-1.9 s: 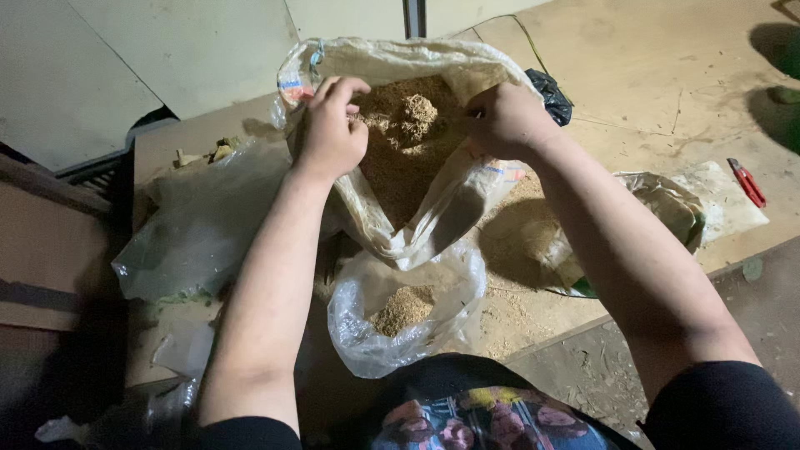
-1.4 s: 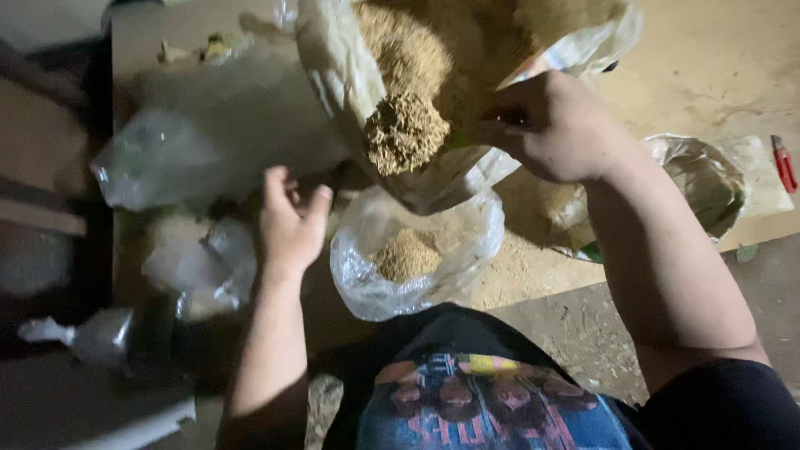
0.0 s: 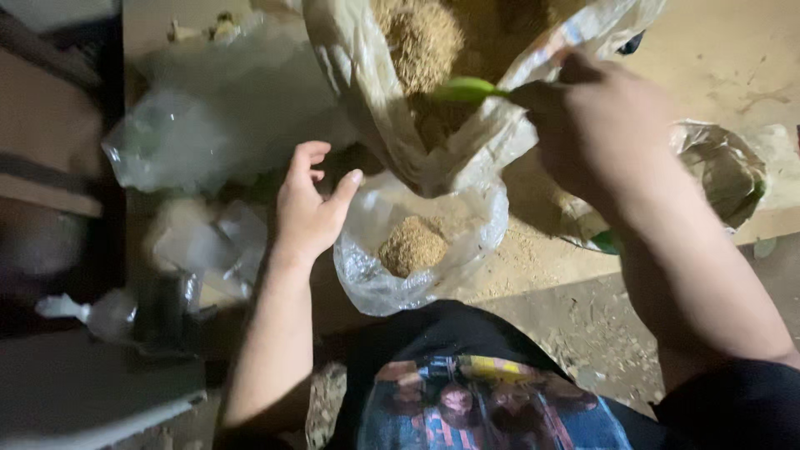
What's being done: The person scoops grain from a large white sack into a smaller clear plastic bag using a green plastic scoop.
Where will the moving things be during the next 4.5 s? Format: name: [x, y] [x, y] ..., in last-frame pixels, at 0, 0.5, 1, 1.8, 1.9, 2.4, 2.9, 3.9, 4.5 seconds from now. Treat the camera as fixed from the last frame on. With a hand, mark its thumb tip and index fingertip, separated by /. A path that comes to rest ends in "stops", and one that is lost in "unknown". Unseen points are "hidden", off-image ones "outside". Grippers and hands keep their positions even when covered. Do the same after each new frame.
green plastic scoop: [481, 90] [511, 26] [492, 45] [493, 50] [493, 51] [493, 54] [470, 172] [443, 240] [496, 101]
small clear plastic bag with grain: [419, 244] [419, 244] [419, 244] [419, 244] [419, 244] [419, 244] [419, 244] [409, 245] [419, 271]
large white woven sack: [462, 63] [462, 63] [451, 52] [453, 60] [453, 60] [448, 65] [451, 112] stops
left hand: [358, 176]/[326, 147] [403, 92]/[391, 49] [447, 40]/outside [460, 5]/outside outside [382, 19]/outside [339, 196]/[301, 168] [345, 287]/[325, 255] [394, 101]/[388, 56]
right hand: [552, 113]/[549, 115] [553, 20]/[566, 45] [509, 63]/[509, 54] [494, 61]/[515, 56] [498, 58]/[515, 44] [516, 62]/[532, 63] [518, 175]/[509, 163] [487, 253]/[489, 240] [547, 115]/[557, 136]

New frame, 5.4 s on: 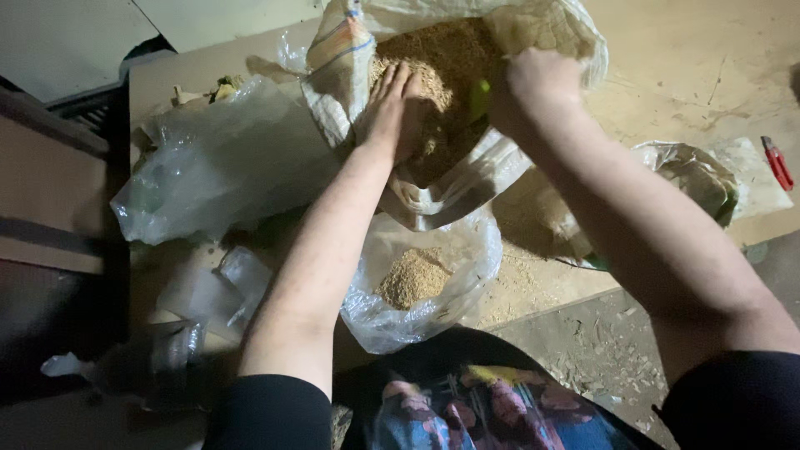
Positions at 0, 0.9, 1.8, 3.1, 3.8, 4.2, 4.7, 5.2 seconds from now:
green plastic scoop: [481, 98] [493, 65] [488, 86] [497, 83] [466, 159] [441, 231] [474, 146] [449, 111]
large white woven sack: [448, 98] [458, 78] [437, 82] [446, 97] [458, 111] stops
left hand: [427, 103]/[416, 64] [439, 84]/[422, 44] [433, 85]/[409, 47] [418, 57]/[411, 35] [313, 183]/[307, 152] [309, 277]/[301, 266] [291, 244]/[268, 226] [384, 151]/[351, 115]
right hand: [503, 80]/[530, 92] [515, 78]/[527, 81] [514, 102]/[537, 101] [518, 80]/[533, 99] [520, 138]/[514, 133] [473, 227]/[478, 232] [529, 188]/[529, 179] [497, 106]/[503, 109]

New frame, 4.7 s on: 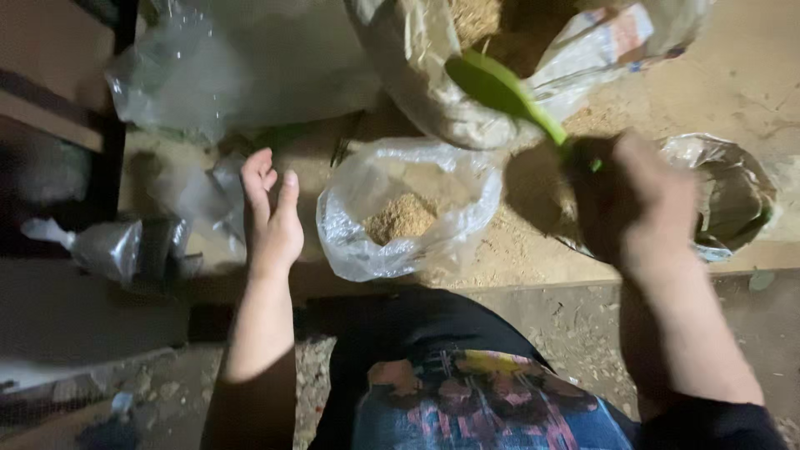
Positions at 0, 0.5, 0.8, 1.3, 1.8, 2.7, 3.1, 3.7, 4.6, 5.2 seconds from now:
green plastic scoop: [515, 100] [491, 54] outside outside outside [519, 35] [498, 125] [420, 207] [474, 70] [518, 22]
large white woven sack: [512, 53] [512, 53] [502, 32] [498, 20] [474, 29] [443, 30] [426, 80] [426, 80] [426, 80] [460, 41]
left hand: [290, 175]/[267, 151] [410, 87]/[378, 33] [463, 16]/outside [474, 44]/outside [500, 28]/outside outside [327, 127]/[311, 89] [336, 214]/[328, 180] [327, 197]/[318, 165] [409, 88]/[410, 40]
right hand: [566, 163]/[569, 151] [548, 58]/[554, 64] [614, 13]/[625, 16] [580, 21]/[583, 28] [545, 43]/[557, 40] [548, 30]/[547, 45] [537, 133]/[534, 134] [447, 233]/[451, 221] [517, 79]/[526, 86] [547, 40]/[548, 37]

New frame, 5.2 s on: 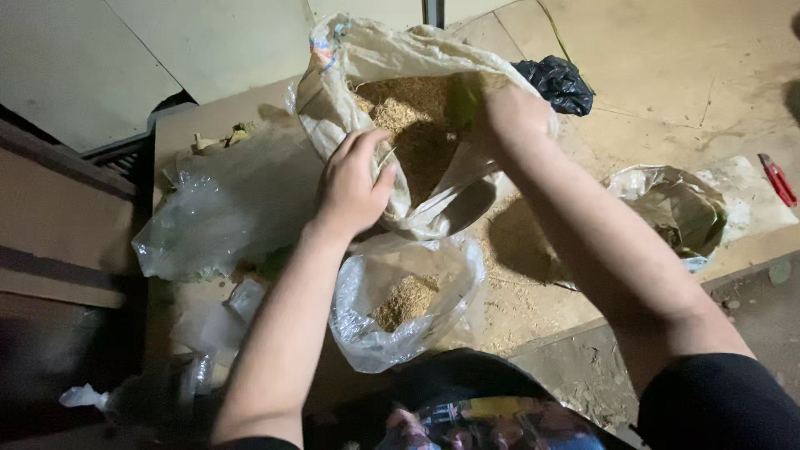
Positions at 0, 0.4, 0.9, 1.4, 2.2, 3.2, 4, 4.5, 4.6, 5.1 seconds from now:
green plastic scoop: [465, 100] [462, 94] [457, 85] [465, 104] hidden hidden [457, 106] [465, 108] [472, 114] [465, 191]
large white woven sack: [419, 125] [425, 115] [420, 110] [421, 114] [425, 113] [417, 119] [415, 126] [436, 139] [444, 139] [486, 125]
left hand: [391, 167]/[383, 133] [420, 126]/[418, 82] [407, 113]/[410, 82] [425, 109]/[411, 78] [427, 103]/[408, 72] [425, 122]/[405, 77] [406, 102]/[407, 93] [392, 112]/[397, 105] [396, 116]/[396, 103] [361, 236]/[330, 217]
right hand: [491, 106]/[493, 104] [459, 100]/[465, 109] [472, 82]/[469, 81] [483, 103]/[480, 100] [461, 110]/[464, 94] [453, 111]/[464, 106] [462, 115]/[472, 109] [477, 108]/[487, 110] [482, 110]/[486, 118] [487, 177]/[474, 180]

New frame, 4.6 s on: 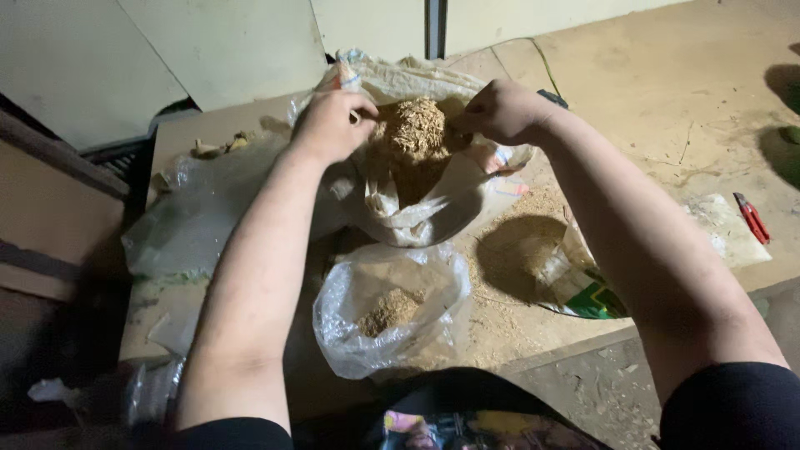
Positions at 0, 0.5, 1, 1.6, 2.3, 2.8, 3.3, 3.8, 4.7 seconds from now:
green plastic scoop: [445, 127] [433, 200] [414, 246] [469, 187] [407, 121] [391, 145] [383, 121] [432, 162] [395, 148]
large white woven sack: [412, 148] [448, 135] [448, 135] [448, 135] [410, 122] [390, 121] [385, 124] [411, 134] [407, 134]
left hand: [372, 124]/[373, 111] [329, 236]/[300, 215] [336, 311]/[305, 304] [350, 209]/[352, 213] [375, 152]/[369, 153] [341, 155]/[333, 157] [318, 172]/[308, 173] [344, 183]/[326, 170] [360, 199]/[326, 180]
right hand: [454, 124]/[459, 133] [454, 188]/[443, 191] [438, 250]/[427, 243] [524, 202]/[511, 185] [450, 134]/[441, 118] [430, 146]/[420, 133] [409, 134]/[419, 131] [451, 155]/[470, 174] [388, 150]/[400, 148]

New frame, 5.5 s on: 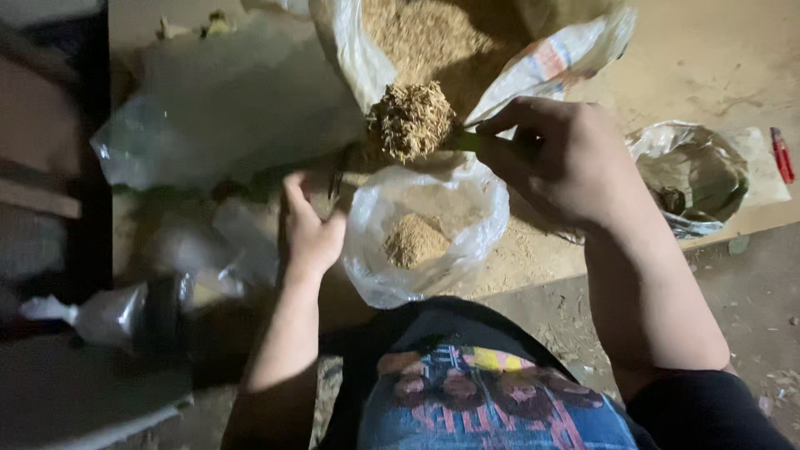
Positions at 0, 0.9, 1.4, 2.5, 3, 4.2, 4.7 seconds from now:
green plastic scoop: [452, 138] [452, 197] [467, 211] [374, 238] [398, 246] [490, 55] [483, 68]
small clear plastic bag with grain: [424, 231] [418, 224] [409, 209] [330, 228] [360, 243] [364, 295] [364, 295]
left hand: [345, 201]/[307, 169] [341, 270]/[320, 246] [350, 244]/[348, 241] [239, 251]/[233, 239] [273, 252]/[261, 234] [395, 118]/[387, 77] [412, 80]/[419, 11]
right hand: [486, 150]/[485, 124] [489, 215]/[499, 207] [485, 232]/[500, 225] [408, 262]/[411, 258] [424, 275]/[433, 263] [516, 64]/[520, 81] [500, 86]/[509, 102]

